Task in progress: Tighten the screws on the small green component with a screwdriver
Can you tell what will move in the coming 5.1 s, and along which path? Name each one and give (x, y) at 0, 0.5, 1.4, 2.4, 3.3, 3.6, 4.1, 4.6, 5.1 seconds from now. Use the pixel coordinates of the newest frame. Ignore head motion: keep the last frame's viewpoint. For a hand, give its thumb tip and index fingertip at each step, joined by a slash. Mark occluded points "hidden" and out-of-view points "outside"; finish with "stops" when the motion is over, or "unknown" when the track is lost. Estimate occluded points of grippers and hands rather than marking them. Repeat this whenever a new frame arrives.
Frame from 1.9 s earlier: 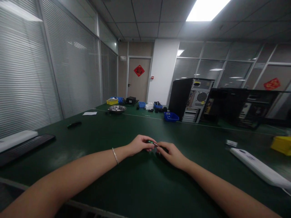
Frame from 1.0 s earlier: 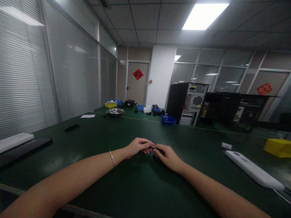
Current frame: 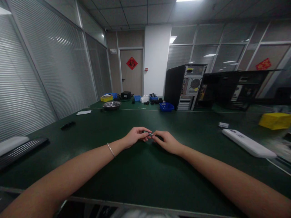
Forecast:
left hand: (149, 134)/(152, 132) (149, 134)/(152, 132) (149, 134)/(152, 132) (150, 134)/(152, 132) (150, 135)/(153, 133) (150, 135)/(153, 133) (150, 134)/(149, 132) (148, 130)/(148, 128) (148, 132)/(147, 128)

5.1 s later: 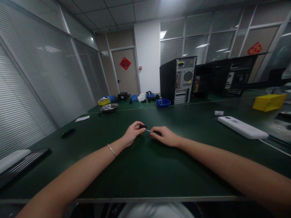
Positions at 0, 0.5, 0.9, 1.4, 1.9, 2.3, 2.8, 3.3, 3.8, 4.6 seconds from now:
left hand: (146, 129)/(144, 126) (144, 126)/(147, 125) (145, 127)/(149, 129) (146, 128)/(150, 128) (146, 128)/(149, 127) (148, 131)/(151, 129) (146, 128)/(148, 126) (147, 130)/(150, 129) (145, 127)/(148, 126) (144, 128)/(147, 125)

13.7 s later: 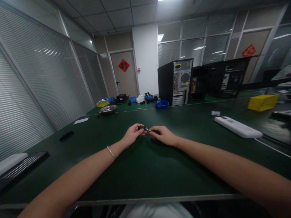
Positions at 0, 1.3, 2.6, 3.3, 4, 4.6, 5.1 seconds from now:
right hand: (151, 134)/(148, 134) (151, 134)/(149, 134) (154, 133)/(148, 126) (153, 135)/(147, 130) (153, 135)/(147, 131) stops

